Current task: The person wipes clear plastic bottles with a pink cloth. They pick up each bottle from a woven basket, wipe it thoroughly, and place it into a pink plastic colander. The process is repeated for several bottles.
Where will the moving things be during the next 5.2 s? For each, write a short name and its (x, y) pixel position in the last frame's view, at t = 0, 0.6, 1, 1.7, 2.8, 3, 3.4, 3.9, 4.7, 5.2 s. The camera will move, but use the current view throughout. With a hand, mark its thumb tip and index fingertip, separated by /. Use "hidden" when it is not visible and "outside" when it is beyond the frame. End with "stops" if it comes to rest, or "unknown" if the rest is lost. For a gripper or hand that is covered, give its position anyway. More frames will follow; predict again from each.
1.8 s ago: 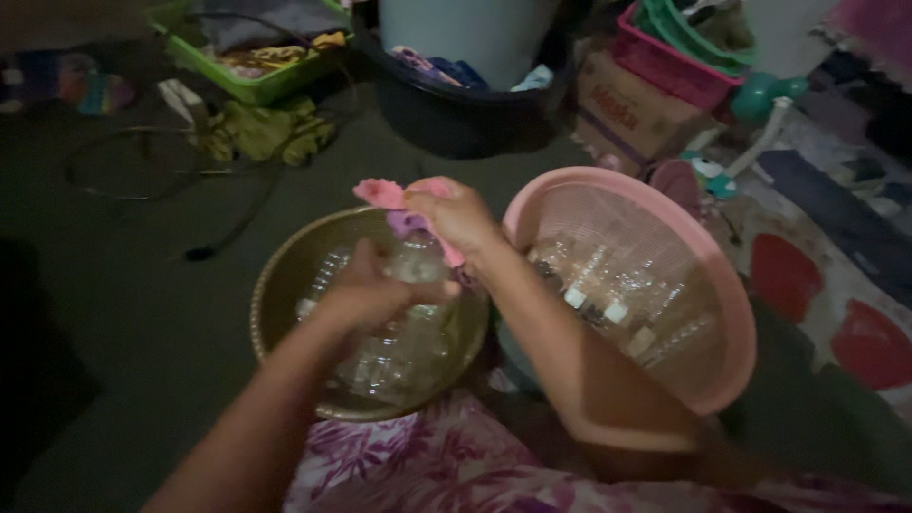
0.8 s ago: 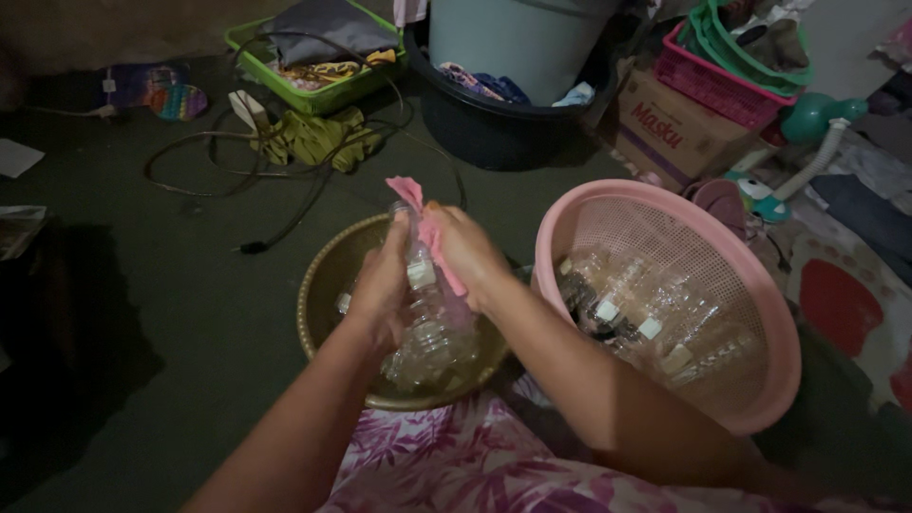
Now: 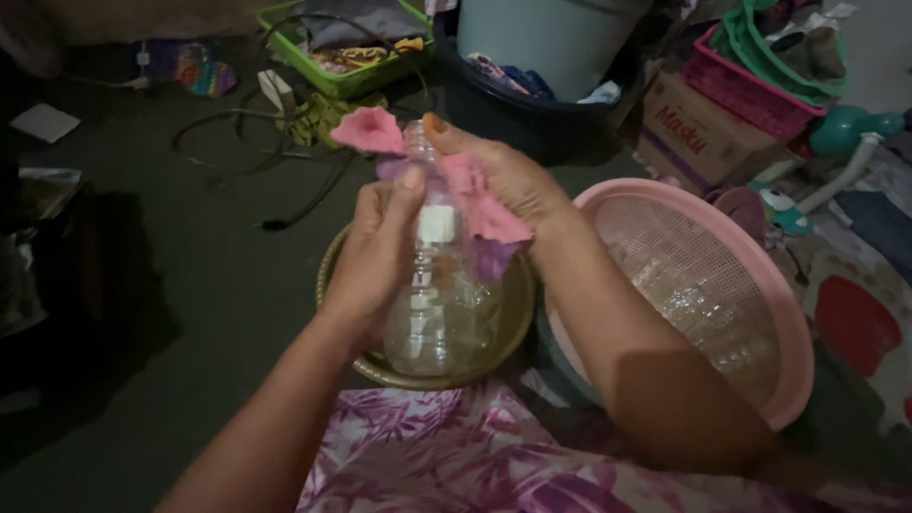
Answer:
pink and purple cloth: (456, 185) (443, 157) (424, 161) (422, 181) (435, 196) (454, 186) (437, 199) (442, 194) stops
clear plastic bottle: (432, 256) (424, 288) (412, 246) (395, 275) (424, 267) (425, 291) (421, 271) (417, 280) (407, 267) (420, 265)
left hand: (409, 174)/(419, 194) (438, 263)/(457, 244) (460, 272)/(382, 209) (444, 272)/(397, 219) (464, 291)/(408, 232) (431, 266)/(452, 258) (457, 291)/(397, 225) (468, 278)/(400, 217) (460, 278)/(412, 226) (469, 281)/(401, 206)
right hand: (435, 126)/(407, 143) (446, 139)/(408, 109) (404, 128)/(401, 114) (395, 142)/(382, 138) (409, 163)/(416, 164) (431, 149)/(413, 156) (415, 163)/(415, 164) (421, 157)/(426, 163) (422, 145)/(404, 148) (418, 147)/(414, 154)

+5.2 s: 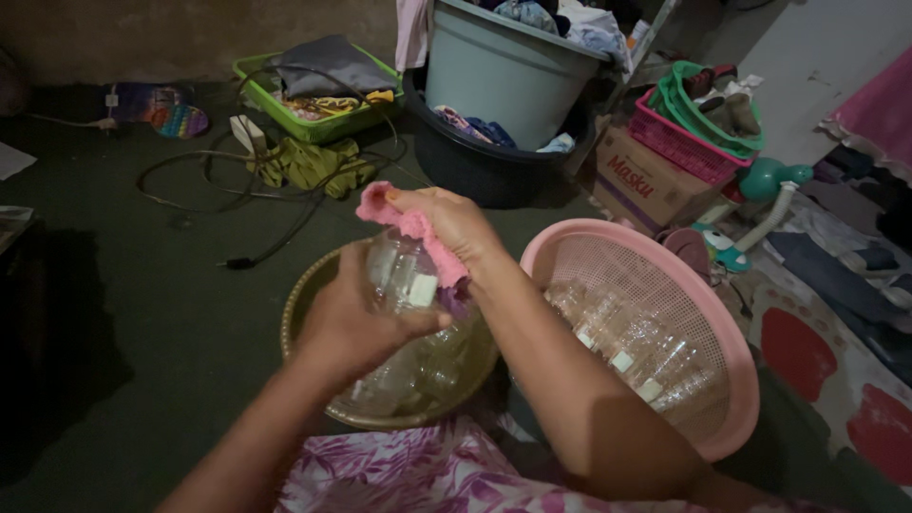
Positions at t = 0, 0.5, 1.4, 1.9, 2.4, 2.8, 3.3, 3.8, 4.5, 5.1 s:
pink and purple cloth: (418, 234) (413, 230) (329, 282) (336, 286) (330, 245) (322, 248) (351, 223) (338, 225) (347, 222) (354, 217)
clear plastic bottle: (395, 302) (386, 312) (340, 322) (329, 309) (340, 308) (328, 294) (350, 316) (331, 314) (349, 307) (347, 239)
left hand: (442, 315)/(378, 247) (420, 292)/(379, 252) (296, 254)/(363, 263) (285, 250)/(352, 259) (280, 233)/(344, 255) (270, 231)/(332, 234) (302, 249)/(344, 276) (312, 256)/(357, 283) (373, 255)/(335, 260) (314, 180)/(350, 200)
right hand: (394, 193)/(390, 199) (384, 190)/(381, 199) (302, 299)/(319, 245) (310, 276)/(330, 237) (307, 217)/(301, 219) (291, 246)/(316, 200) (326, 201)/(312, 205) (316, 210)/(280, 210) (324, 211)/(297, 211) (340, 216)/(358, 182)

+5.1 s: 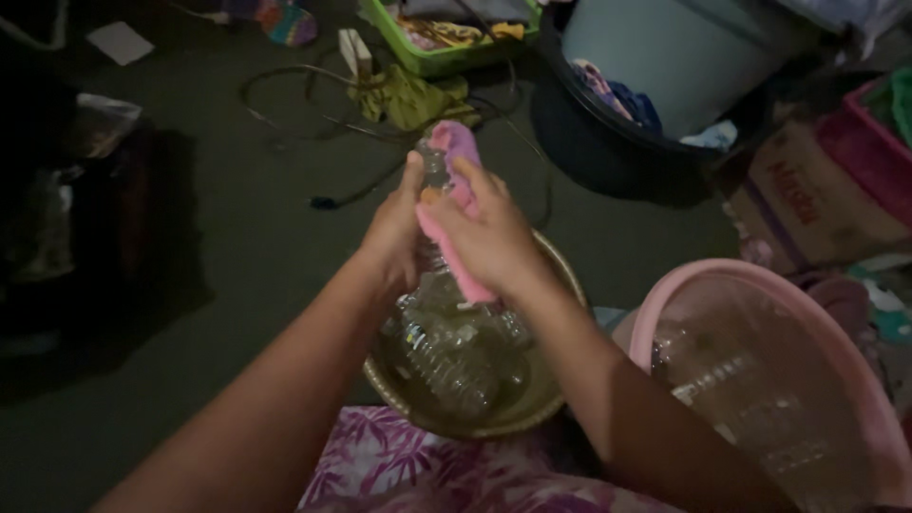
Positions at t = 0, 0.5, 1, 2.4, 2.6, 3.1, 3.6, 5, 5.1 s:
pink and purple cloth: (450, 207) (478, 211) (513, 201) (541, 202) (541, 199) (556, 215) (553, 227) (641, 460) (652, 454)
clear plastic bottle: (436, 228) (463, 206) (498, 230) (516, 284) (515, 277) (513, 291) (527, 288) (579, 383) (592, 379)
left hand: (414, 153)/(449, 177) (447, 143)/(470, 174) (485, 166)/(495, 197) (537, 223)/(515, 226) (559, 293)/(519, 212) (549, 263)/(519, 252) (535, 202)/(511, 226) (578, 272)/(623, 315) (591, 268)/(632, 314)
right hand: (435, 205)/(463, 160) (463, 188)/(486, 164) (513, 159)/(488, 173) (540, 185)/(542, 171) (539, 182)/(544, 167) (547, 200)/(549, 183) (585, 189)/(556, 187) (593, 494)/(632, 405) (590, 481)/(655, 398)

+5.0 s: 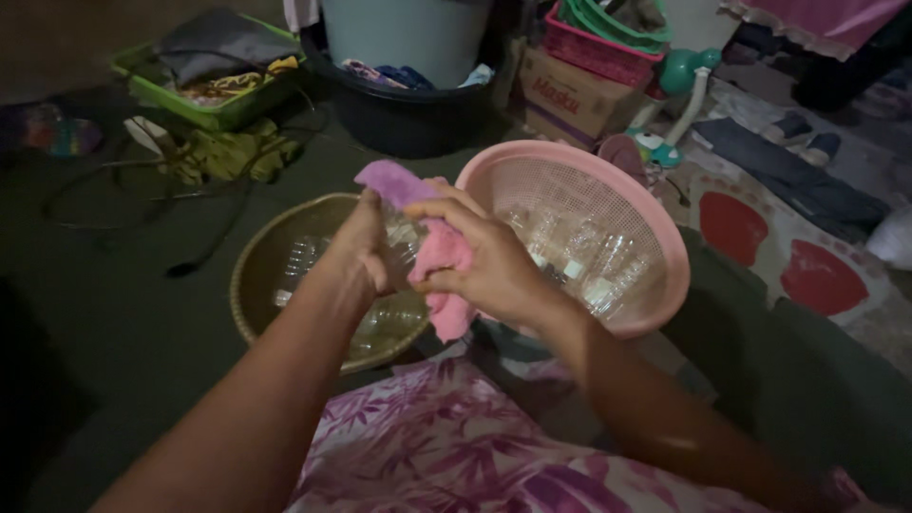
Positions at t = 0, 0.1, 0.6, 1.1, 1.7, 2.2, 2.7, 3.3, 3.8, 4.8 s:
pink and purple cloth: (432, 248) (442, 245) (466, 224) (442, 238) (444, 248) (462, 242) (410, 308) (427, 301) (426, 259) (425, 161)
clear plastic bottle: (400, 245) (409, 240) (432, 223) (425, 244) (428, 238) (445, 263) (390, 253) (345, 279) hidden hidden
left hand: (373, 180)/(429, 202) (381, 173)/(436, 200) (406, 177)/(438, 211) (416, 175)/(459, 193) (380, 184)/(442, 205) (439, 193)/(443, 218) (380, 200)/(407, 230) (322, 248)/(328, 271) (397, 237)/(370, 176) (403, 182)/(386, 123)
right hand: (419, 290)/(405, 214) (419, 288)/(421, 206) (447, 255)/(453, 189) (416, 220)/(425, 175) (434, 190)/(418, 199) (474, 190)/(454, 204) (383, 268)/(408, 255) (423, 270)/(440, 263) (414, 251)/(410, 207) (417, 191)/(422, 131)

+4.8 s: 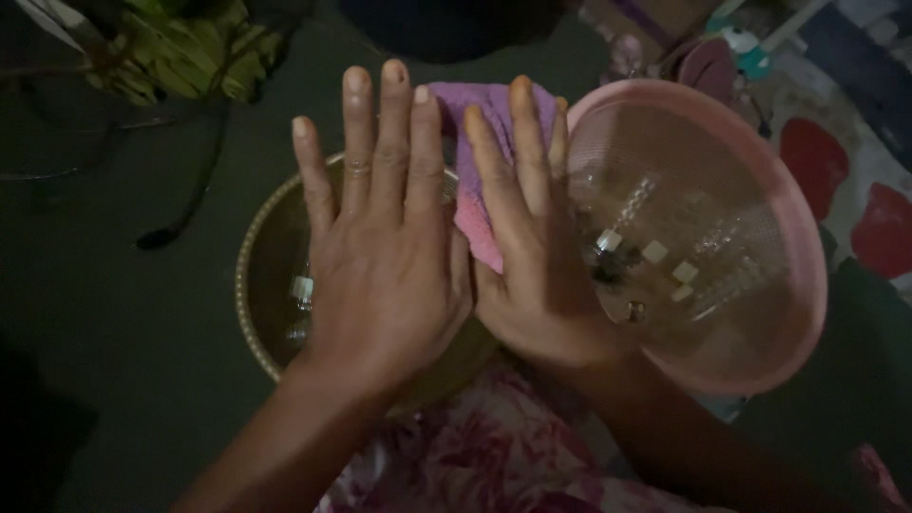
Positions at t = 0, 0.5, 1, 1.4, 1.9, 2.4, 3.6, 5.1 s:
pink and purple cloth: (482, 164) (477, 105) (537, 217) (584, 337) (628, 325) (747, 297) (713, 281) (694, 325)
left hand: (443, 201)/(413, 94) (443, 135)/(416, 42) (493, 237)/(472, 130) (532, 373)/(509, 250) (589, 361)/(566, 228) (702, 312)/(703, 187) (702, 294)/(677, 249) (735, 245)/(700, 239)
right hand: (464, 208)/(481, 115) (449, 148)/(484, 62) (492, 245)/(547, 163) (526, 369)/(610, 282) (599, 366)/(665, 273) (717, 327)/(819, 223) (717, 266)/(736, 249) (693, 295)/(692, 232)

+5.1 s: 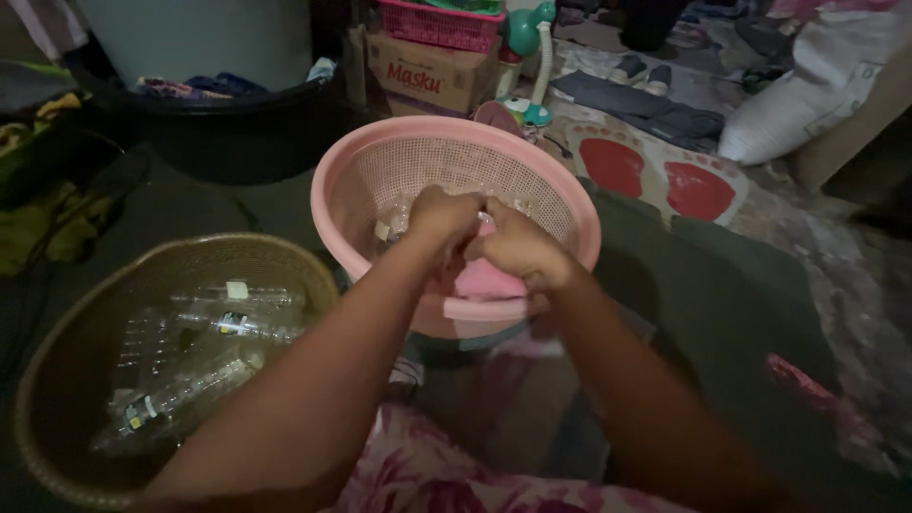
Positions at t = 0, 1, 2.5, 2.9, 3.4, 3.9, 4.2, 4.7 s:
pink and purple cloth: (489, 274) (475, 280) (243, 374) (229, 330) (251, 334) (260, 313) (234, 326) (262, 323)
clear plastic bottle: hidden hidden (247, 390) (271, 378) (282, 381) (306, 440) (291, 477) (301, 462)
left hand: (479, 202)/(467, 211) (450, 205)/(447, 225) (201, 326)/(246, 318) (193, 342)/(246, 324) (204, 344)/(261, 341) (185, 426)/(285, 384) (316, 472)/(298, 389) (344, 447)/(254, 382)
right hand: (468, 249)/(458, 208) (461, 281)/(462, 217) (229, 371)/(225, 325) (189, 291)/(197, 275) (206, 312)/(212, 276) (223, 299)/(217, 279) (185, 304)/(173, 282) (227, 300)/(231, 272)

